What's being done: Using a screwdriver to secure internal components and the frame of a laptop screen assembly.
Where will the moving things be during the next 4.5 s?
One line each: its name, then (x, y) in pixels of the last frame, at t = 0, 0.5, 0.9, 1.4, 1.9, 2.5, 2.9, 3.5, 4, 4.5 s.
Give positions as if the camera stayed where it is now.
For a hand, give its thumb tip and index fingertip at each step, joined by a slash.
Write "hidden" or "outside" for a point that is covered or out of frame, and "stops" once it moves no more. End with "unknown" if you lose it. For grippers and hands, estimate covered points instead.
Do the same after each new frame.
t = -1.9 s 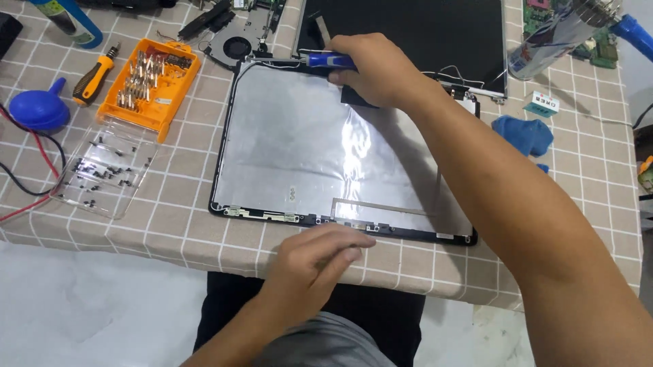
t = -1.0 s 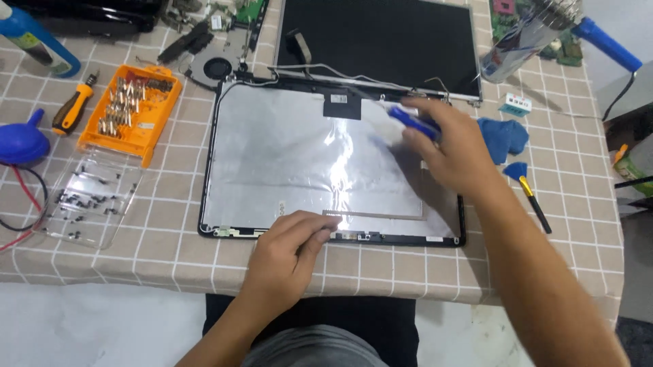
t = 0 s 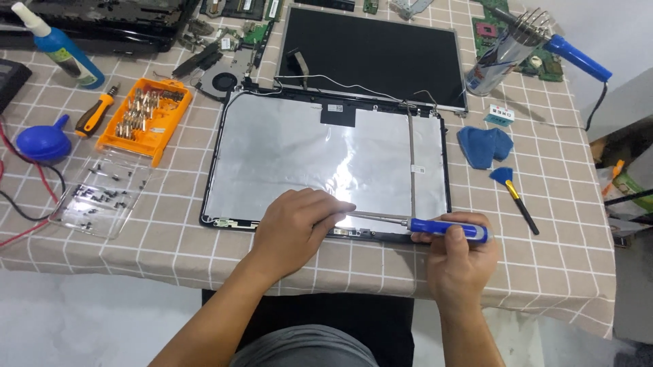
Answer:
left hand: (342, 215)/(352, 211) (343, 220)/(353, 213) (345, 220)/(352, 214) (344, 223)/(355, 215) (343, 223)/(354, 215) (346, 223)/(353, 217) (347, 225)/(355, 218) (346, 226)/(355, 218) (347, 226)/(353, 219) (347, 226)/(350, 224)
right hand: (452, 222)/(445, 217) (448, 222)/(442, 216) (459, 225)/(451, 220) (453, 222)/(449, 217) (441, 237)/(446, 221) (450, 232)/(453, 220) (450, 230)/(453, 220) (451, 228)/(453, 219) (448, 231)/(453, 220) (438, 239)/(452, 219)

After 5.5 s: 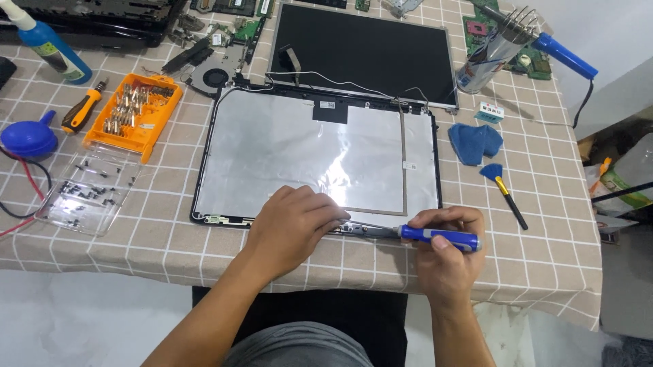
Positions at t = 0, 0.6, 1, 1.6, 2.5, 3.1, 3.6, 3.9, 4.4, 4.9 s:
blue-handled screwdriver: (413, 233) (412, 227) (410, 219) (414, 214) (424, 206) (413, 214) (403, 218) (400, 219) (368, 210) (371, 207)
left hand: (338, 223)/(346, 219) (340, 224)/(345, 217) (342, 224)/(344, 221) (349, 234)/(347, 208) (341, 237)/(340, 231) (336, 238)/(336, 231) (336, 237)/(337, 231) (334, 237)/(337, 231) (330, 240)/(336, 230) (327, 232)/(335, 216)
right hand: (432, 235)/(443, 215) (442, 224)/(441, 213) (406, 228)/(421, 209) (386, 216)/(404, 194) (401, 209)/(419, 191) (386, 215)/(403, 197) (375, 220)/(389, 201) (372, 221)/(387, 202) (354, 225)/(358, 212) (349, 217)/(353, 211)

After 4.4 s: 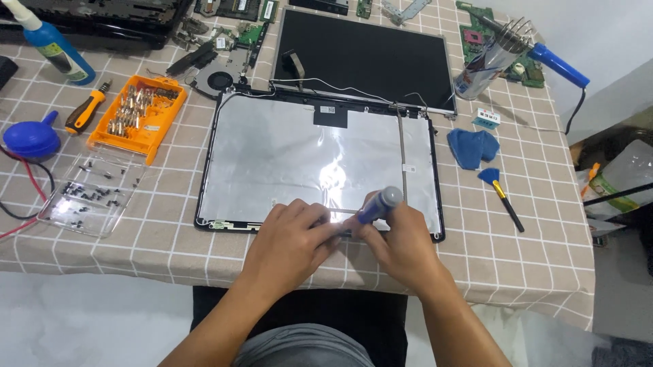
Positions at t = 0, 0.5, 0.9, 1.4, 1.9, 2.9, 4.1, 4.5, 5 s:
blue-handled screwdriver: (371, 212) (375, 208) (370, 196) (371, 205) (368, 214) (366, 223) (361, 226) (367, 229) (428, 220)
left hand: (334, 241)/(339, 232) (332, 233)/(339, 217) (384, 213)/(381, 174) (371, 223)/(372, 168) (340, 237)/(341, 232) stops
right hand: (358, 226)/(361, 213) (353, 218)/(357, 212) (356, 223)/(359, 214) (382, 207)/(382, 183) (369, 205)/(388, 189) (365, 213)/(395, 213) (362, 215)/(389, 211) (364, 218)/(400, 216) (465, 212)/(516, 221)

